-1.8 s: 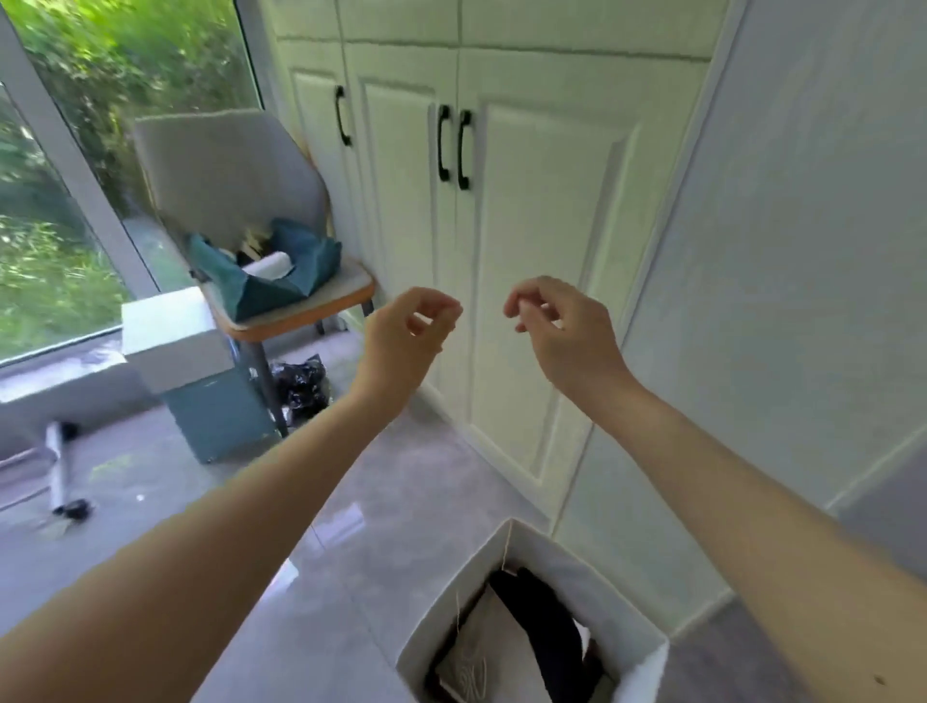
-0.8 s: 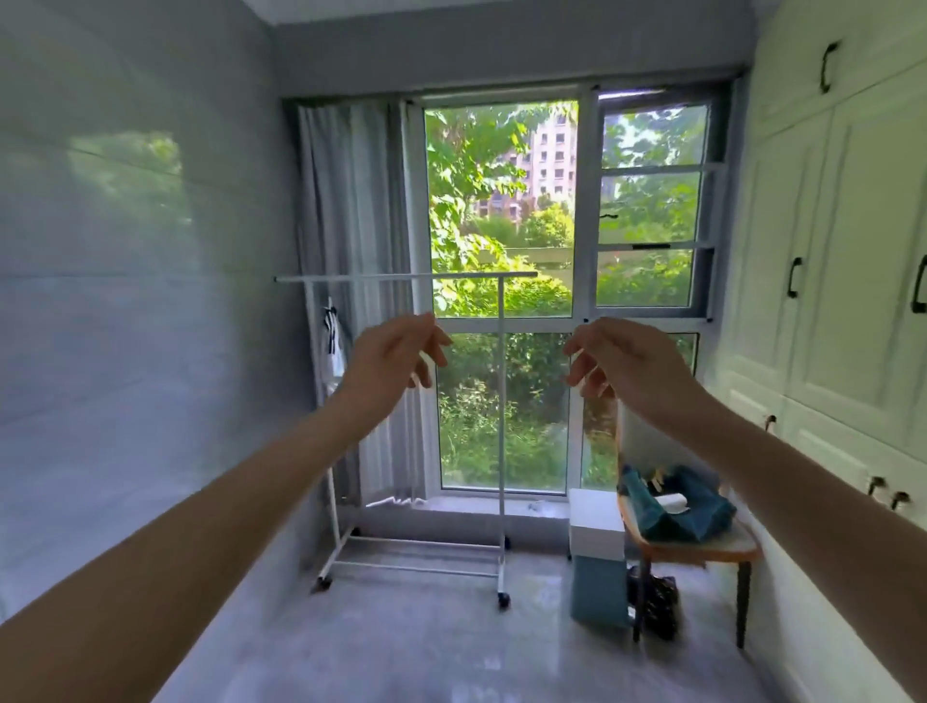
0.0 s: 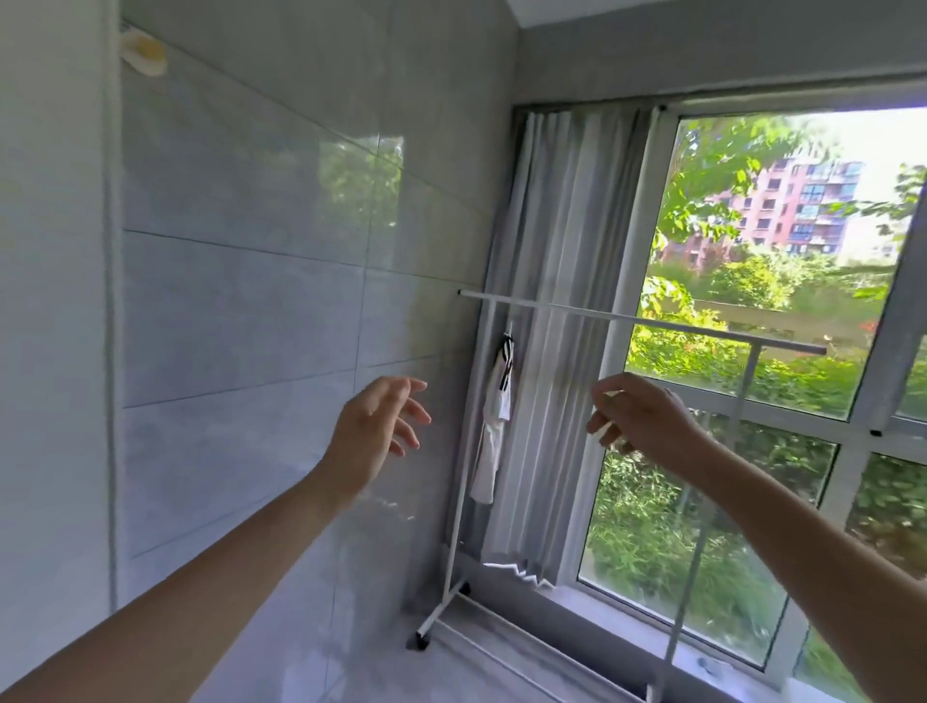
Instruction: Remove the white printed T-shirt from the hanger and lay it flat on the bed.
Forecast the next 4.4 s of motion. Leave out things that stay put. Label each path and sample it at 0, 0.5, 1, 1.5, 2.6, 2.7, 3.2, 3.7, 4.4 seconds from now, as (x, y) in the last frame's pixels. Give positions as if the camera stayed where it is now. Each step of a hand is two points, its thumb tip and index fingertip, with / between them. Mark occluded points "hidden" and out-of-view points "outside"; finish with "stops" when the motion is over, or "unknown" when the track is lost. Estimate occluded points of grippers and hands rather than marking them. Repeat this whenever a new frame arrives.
white printed T-shirt: (492, 423) (492, 423) (492, 423) (492, 423) (485, 387) (487, 383) (469, 390) (426, 412) (344, 500)
white plastic hanger: hidden (508, 331) (508, 331) (508, 331) (506, 318) (506, 312) (490, 313) (447, 320) (395, 319)
left hand: (398, 382)/(423, 389) (416, 337)/(432, 343) (475, 332)/(483, 337) (504, 334)/(503, 340) (487, 330)/(482, 334) (487, 325)/(482, 329) (471, 324)/(467, 329) (436, 334)/(429, 342) (421, 359)/(399, 377)
right hand: (594, 396)/(590, 397) (540, 354)/(536, 354) (557, 339)/(553, 337) (544, 342)/(542, 343) (504, 319)/(503, 315) (505, 312)/(504, 310) (487, 313)/(488, 314) (441, 322)/(447, 323) (387, 323)/(387, 316)

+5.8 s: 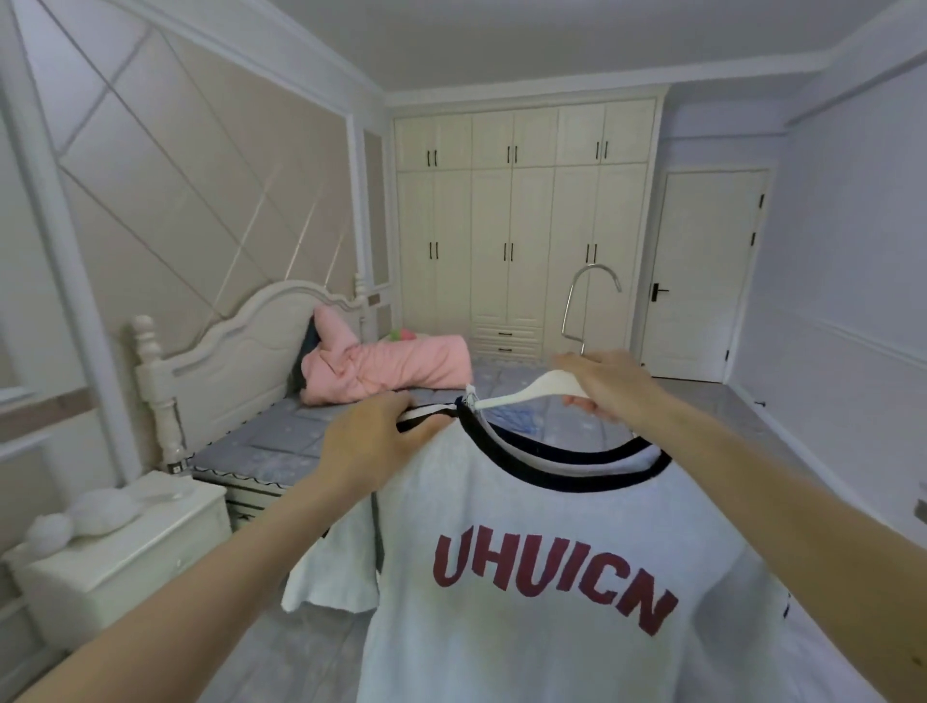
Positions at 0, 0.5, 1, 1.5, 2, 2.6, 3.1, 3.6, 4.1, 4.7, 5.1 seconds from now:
white printed T-shirt: (543, 594) (477, 412) (453, 373) (430, 347) (431, 330) (445, 328) (447, 326) (442, 321) (430, 326) (420, 337) (443, 340)
white plastic hanger: (562, 388) (506, 307) (485, 302) (465, 304) (455, 292) (481, 297) (479, 298) (476, 298) (470, 284) (475, 317) (490, 336)
left hand: (445, 412)/(406, 433) (428, 328)/(407, 340) (416, 309)/(402, 313) (405, 296)/(392, 302) (412, 292)/(413, 290) (436, 285)/(435, 287) (432, 278)/(433, 282) (423, 276)/(425, 282) (429, 295)/(421, 296) (431, 306)/(423, 305) (447, 307)/(440, 311)
right hand: (551, 351)/(553, 391) (512, 281)/(509, 312) (495, 288)/(490, 307) (470, 295)/(465, 306) (461, 283)/(455, 293) (487, 288)/(481, 298) (484, 293)/(478, 298) (484, 303)/(477, 301) (481, 288)/(475, 287) (490, 301)/(479, 308) (488, 325)/(488, 328)

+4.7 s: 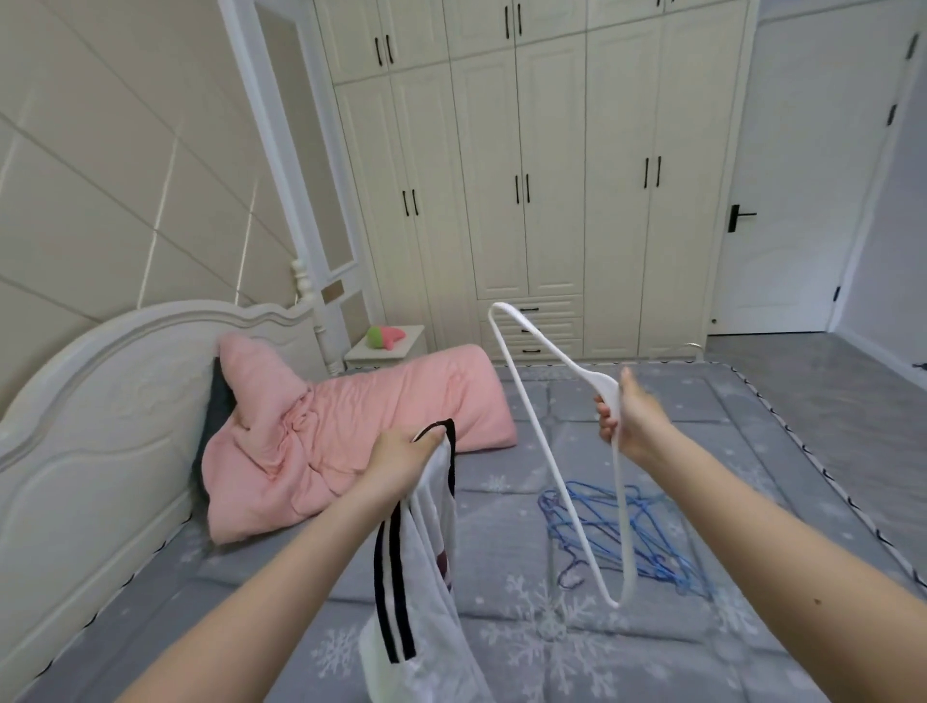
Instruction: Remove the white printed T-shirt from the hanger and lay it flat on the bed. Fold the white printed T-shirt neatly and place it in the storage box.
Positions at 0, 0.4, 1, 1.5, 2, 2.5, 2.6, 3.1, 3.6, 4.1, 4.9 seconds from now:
white printed T-shirt: (420, 587) (513, 568) (565, 538) (547, 536) (501, 554) (501, 610) (499, 640) outside hidden outside outside
white plastic hanger: (584, 428) (628, 480) (605, 526) (614, 552) stops
left hand: (440, 427)/(413, 443) (493, 418)/(473, 439) (551, 455)/(530, 460) (537, 449)/(513, 457) (487, 408)/(489, 421) (394, 429)/(400, 436) (377, 445)/(373, 461) (215, 598)/(230, 586) outside (476, 652)/(455, 654) (530, 601)/(524, 582)
right hand: (625, 368)/(595, 399) (623, 438)/(631, 456) (627, 471)/(623, 476) (586, 504)/(560, 486) (556, 508)/(551, 501) (567, 445)/(562, 449) (559, 449)/(558, 455) (604, 598)/(616, 528) outside (650, 639)/(665, 668) (647, 610)/(653, 613)

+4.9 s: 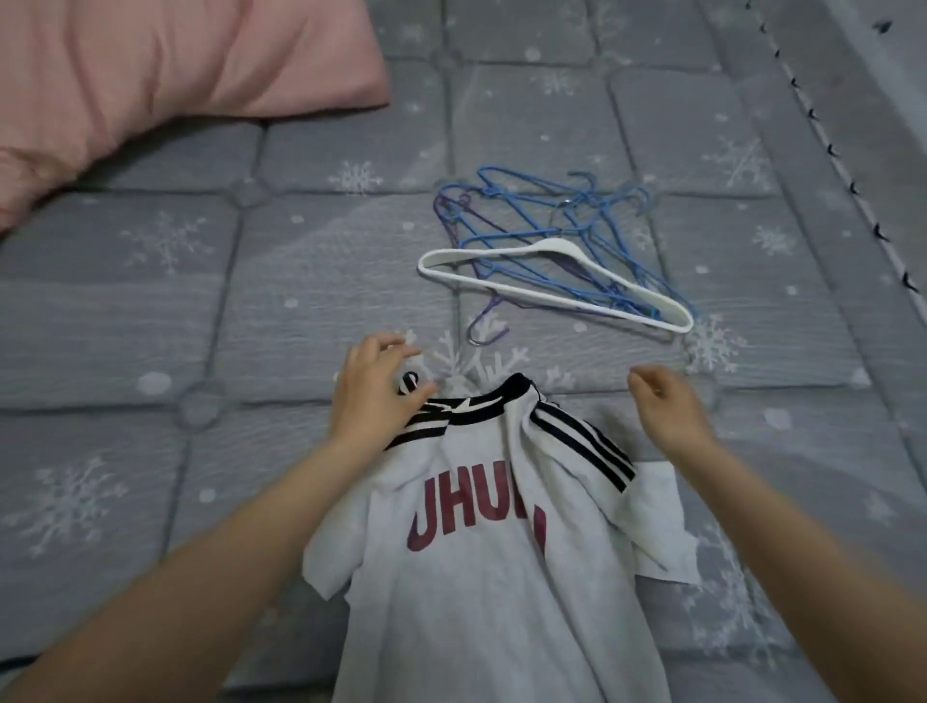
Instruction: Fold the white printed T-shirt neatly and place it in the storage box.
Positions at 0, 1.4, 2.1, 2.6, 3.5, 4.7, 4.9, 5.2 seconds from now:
white printed T-shirt: (492, 565) (550, 579) (524, 575) (485, 562) (504, 558) (504, 558) (504, 541) (507, 529)
left hand: (433, 386)/(419, 355) (644, 504)/(608, 442) (361, 485)/(330, 486) (184, 461)/(184, 473) (502, 523)/(482, 471) (691, 499)/(670, 442) (712, 478)/(680, 433) (759, 466)/(748, 426)
right hand: (630, 376)/(630, 374) (761, 459)/(783, 448) (484, 470)/(491, 420) (435, 481)/(443, 432) (576, 475)/(589, 445) (768, 533)/(793, 526) (771, 538)/(788, 530) (776, 541)/(786, 542)

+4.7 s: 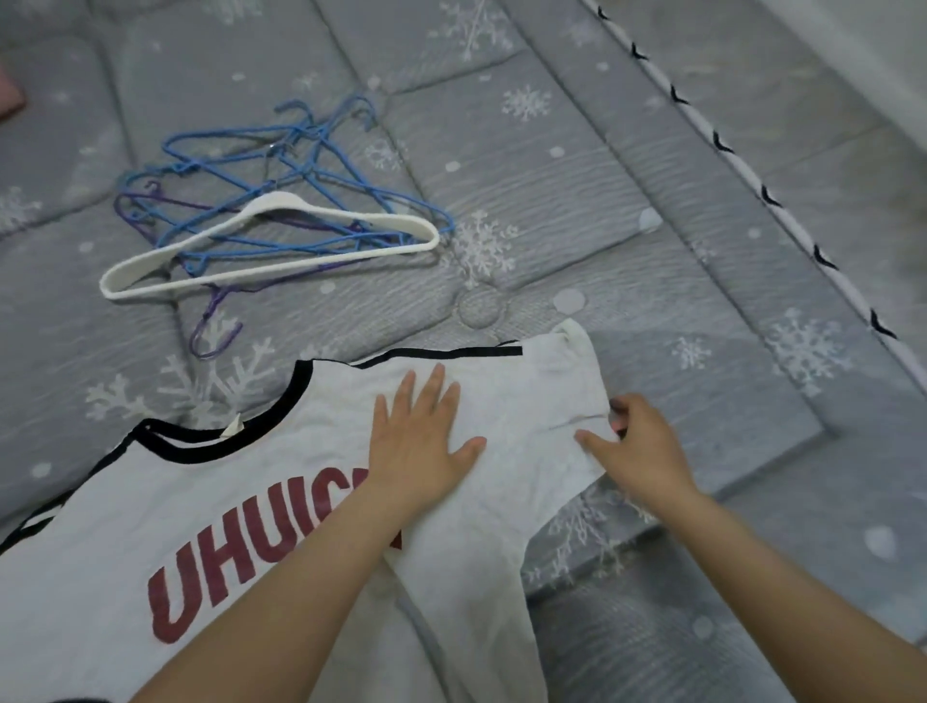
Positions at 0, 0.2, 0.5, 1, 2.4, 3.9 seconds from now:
white printed T-shirt: (319, 573) (316, 565) (314, 550) (333, 558) (289, 629) (163, 701)
left hand: (480, 433)/(452, 376) (495, 399)/(462, 361) (543, 363)/(526, 322) (490, 321)/(519, 330) (84, 497)/(71, 468) outside
right hand: (576, 430)/(607, 408) (580, 435)/(600, 416) (582, 437)/(593, 433) (578, 429)/(586, 432) (202, 580)/(212, 546) outside

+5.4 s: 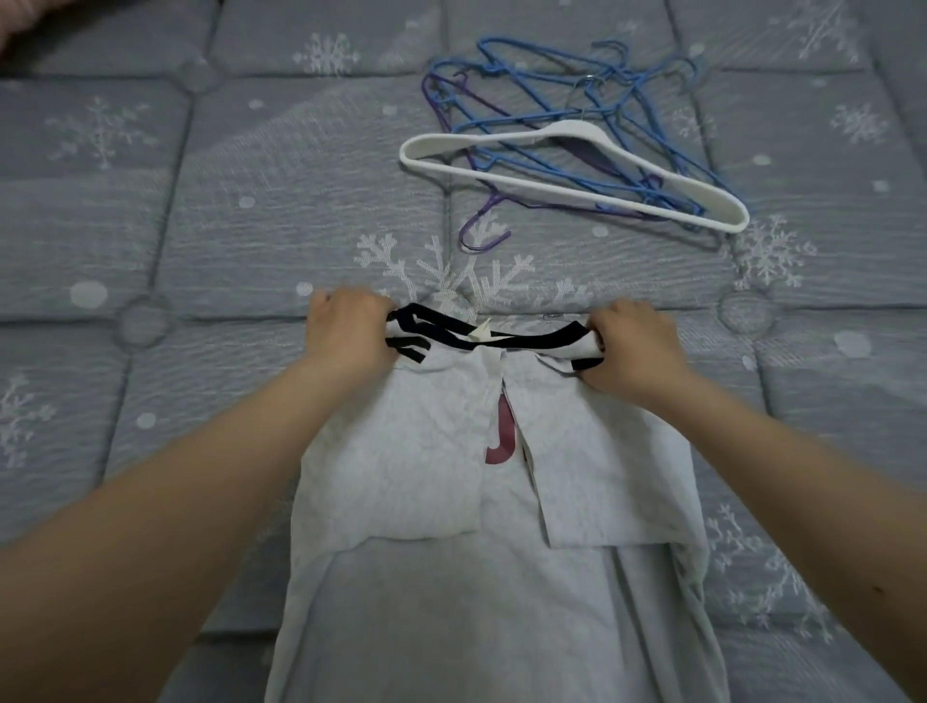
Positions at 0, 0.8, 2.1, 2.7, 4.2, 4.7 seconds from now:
white printed T-shirt: (492, 536) outside outside outside (523, 609) (511, 584)
left hand: (390, 338)/(389, 322) (322, 554)/(325, 537) outside outside (204, 544)/(224, 542) (333, 525)/(323, 494)
right hand: (579, 357)/(589, 332) (642, 504)/(651, 482) outside outside (872, 588)/(837, 578) (734, 530)/(769, 505)

